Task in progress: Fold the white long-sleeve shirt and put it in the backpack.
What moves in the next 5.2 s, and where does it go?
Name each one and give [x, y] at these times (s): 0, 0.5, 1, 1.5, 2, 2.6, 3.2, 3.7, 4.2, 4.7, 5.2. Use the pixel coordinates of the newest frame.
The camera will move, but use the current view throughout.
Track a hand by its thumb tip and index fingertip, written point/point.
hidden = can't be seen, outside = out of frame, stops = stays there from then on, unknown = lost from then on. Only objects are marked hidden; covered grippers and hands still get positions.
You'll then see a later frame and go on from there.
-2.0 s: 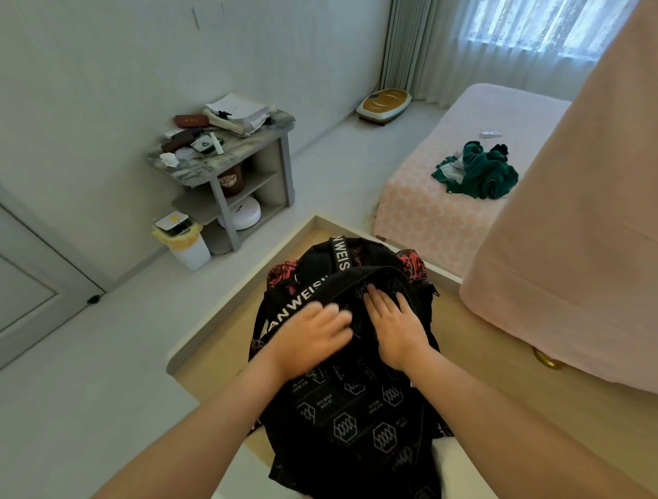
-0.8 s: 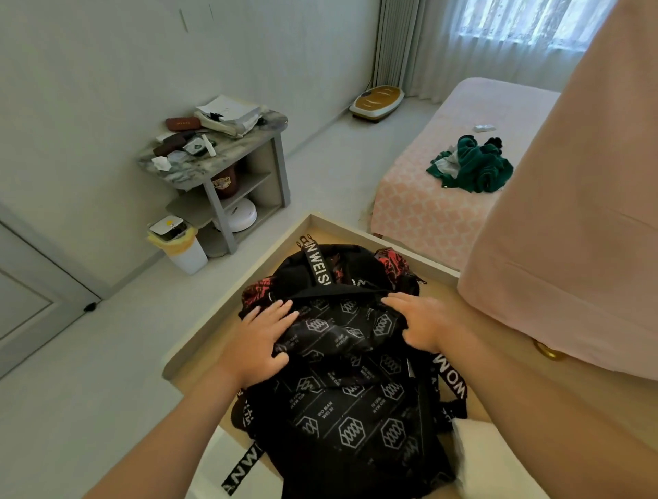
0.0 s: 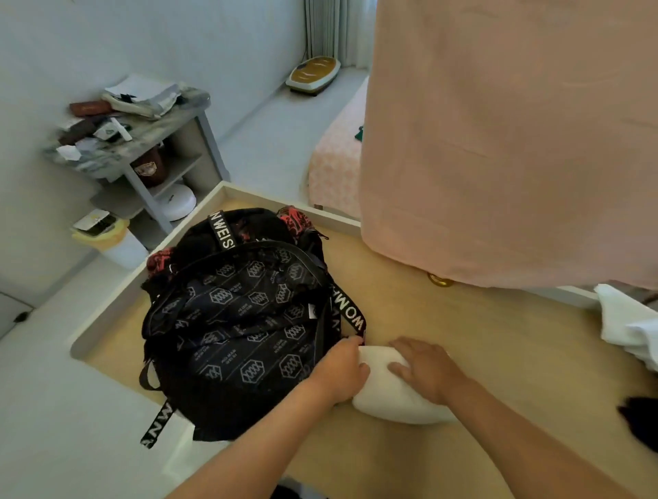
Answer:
black patterned backpack: [242, 319] [242, 319] [242, 319] [242, 319] [250, 324] [256, 320] [262, 322] [269, 321] [276, 315] [272, 310] [263, 305]
folded white long-sleeve shirt: [399, 387] [459, 409] [491, 425] [273, 390] [134, 383] [145, 380] [172, 356] [174, 356] [167, 324] [152, 303] [147, 284]
left hand: [364, 363]/[361, 347] [418, 381]/[387, 383] [412, 408]/[409, 378] [221, 337]/[234, 295] [181, 309]/[192, 306] [179, 272]/[193, 270] [204, 280]/[210, 278] [209, 275]/[237, 264] [189, 248]/[225, 229] [177, 247]/[215, 228] [166, 235]/[202, 221]
right hand: [388, 365]/[389, 342] [432, 386]/[429, 371] [420, 412]/[408, 341] [291, 329]/[290, 291] [236, 319]/[227, 303] [242, 322]/[232, 308] [233, 306]/[234, 281] [255, 306]/[241, 288] [224, 329]/[221, 296] [211, 299]/[208, 268] [192, 307]/[193, 278]

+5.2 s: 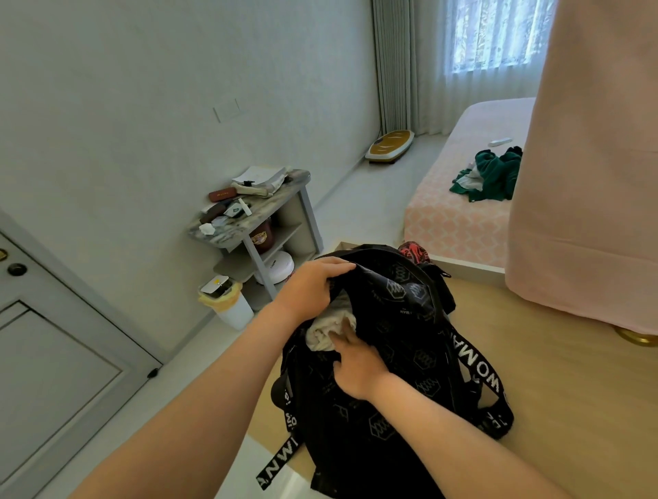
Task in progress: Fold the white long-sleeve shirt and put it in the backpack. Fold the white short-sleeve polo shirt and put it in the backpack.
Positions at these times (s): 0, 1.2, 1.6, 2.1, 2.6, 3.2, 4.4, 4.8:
black patterned backpack: [382, 365] [367, 340] stops
left hand: [321, 281]/[353, 265] outside outside outside outside outside outside outside
right hand: [335, 360]/[332, 329] outside outside outside unknown

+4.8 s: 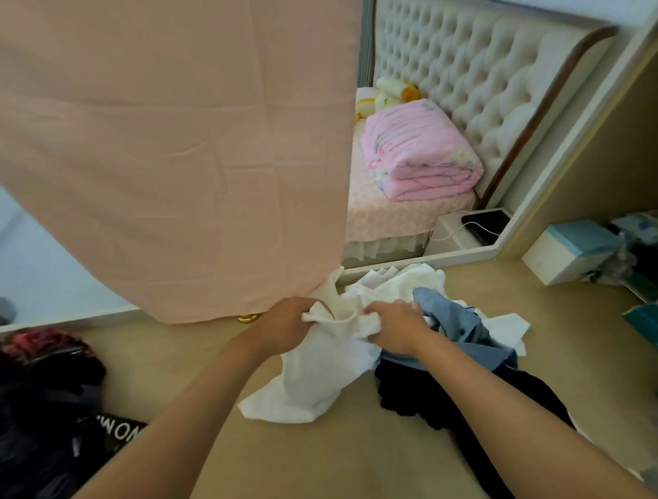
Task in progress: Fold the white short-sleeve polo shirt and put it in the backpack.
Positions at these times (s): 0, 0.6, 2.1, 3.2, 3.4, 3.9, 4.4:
white short-sleeve polo shirt: [321, 365] [297, 409] [314, 399] [290, 406] [293, 417] [277, 445] [243, 373]
blue button shirt: [458, 329] [458, 329] [479, 341] [432, 329] stops
cream white garment: [386, 288] [364, 303] [449, 286] stops
left hand: [313, 316]/[334, 320] [245, 429]/[263, 399] [339, 356]/[349, 334] [216, 452]/[237, 424] [184, 459]/[207, 432] [156, 453]/[183, 434] [223, 473]/[220, 435]
right hand: [366, 331]/[367, 309] [332, 343]/[325, 318] [436, 350]/[424, 329] [296, 417]/[281, 387] [272, 458]/[281, 428] [239, 368]/[241, 381] [290, 404]/[271, 377]

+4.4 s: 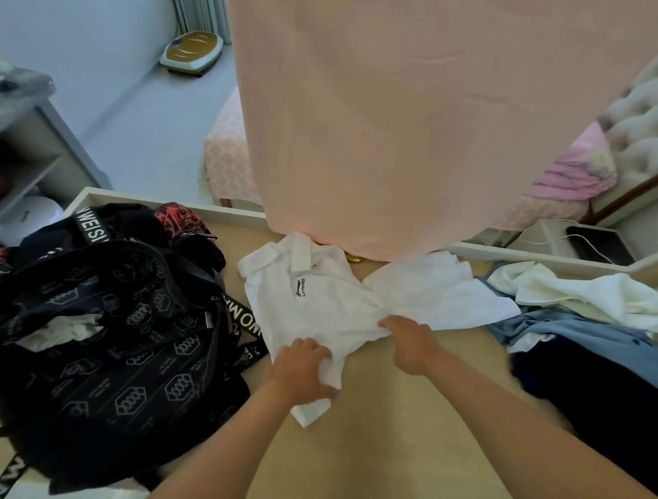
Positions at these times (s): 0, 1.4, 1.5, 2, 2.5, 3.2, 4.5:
white short-sleeve polo shirt: [344, 309] [328, 374] [332, 377] [360, 396] [366, 380] [376, 368] [386, 381]
left hand: [335, 389]/[330, 356] [287, 391]/[293, 352] [295, 389]/[297, 345] [323, 367]/[318, 362] [340, 301]/[355, 258] [362, 251]/[374, 234] [331, 286]/[333, 288]
right hand: [402, 352]/[382, 321] [361, 372]/[355, 336] [375, 383]/[378, 343] [399, 337]/[397, 333] [379, 284]/[387, 297] [435, 267]/[437, 281] [410, 299]/[412, 297]

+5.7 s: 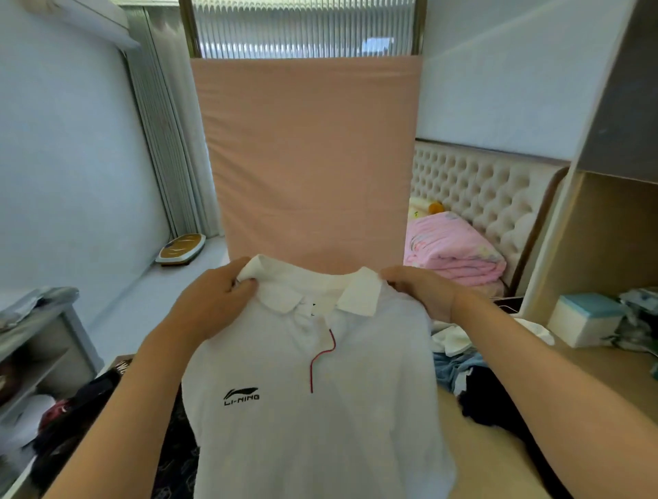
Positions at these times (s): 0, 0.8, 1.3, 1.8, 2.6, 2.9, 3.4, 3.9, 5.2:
white short-sleeve polo shirt: [319, 412] [349, 412] [358, 432] [353, 440] [349, 444] [353, 438] [354, 448] [352, 452] [349, 427]
left hand: [251, 278]/[266, 268] [304, 342]/[291, 329] [363, 410]/[353, 387] [287, 426]/[293, 404] [316, 419]/[307, 392] [303, 450]/[298, 428] outside outside [314, 489]/[316, 455]
right hand: [375, 286]/[365, 293] [361, 334]/[360, 334] [382, 394]/[382, 379] [344, 413]/[339, 392] [349, 412]/[349, 386] [346, 433]/[340, 408] outside/[325, 496] outside outside/[355, 481]

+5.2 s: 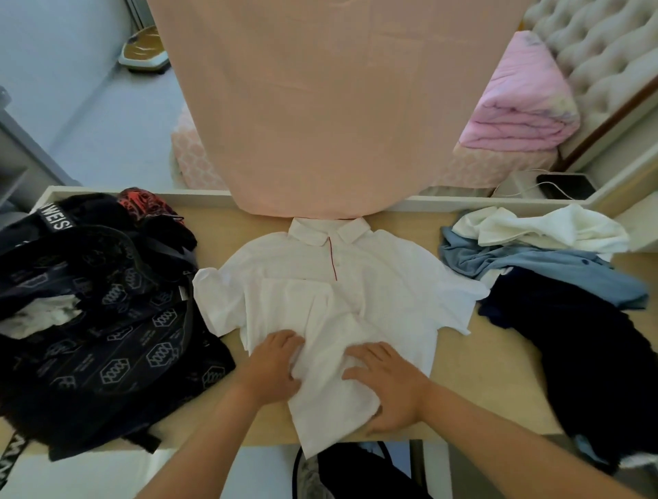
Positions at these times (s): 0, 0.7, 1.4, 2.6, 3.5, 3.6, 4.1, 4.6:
white short-sleeve polo shirt: [344, 319] [337, 313] [340, 296] [343, 316] [335, 308] [340, 302] [340, 302] [332, 307]
left hand: [296, 376]/[302, 339] [255, 304]/[257, 318] [258, 339]/[245, 334] [347, 346]/[354, 324] [421, 289]/[422, 271] [441, 272]/[450, 252] [415, 259]/[428, 267] [398, 296]/[412, 278]
right hand: [362, 430]/[344, 376] [397, 304]/[400, 304] [421, 321]/[431, 325] [454, 347]/[457, 345] [467, 285]/[474, 289] [470, 278]/[475, 281] [460, 315]/[463, 310] [425, 322]/[418, 315]

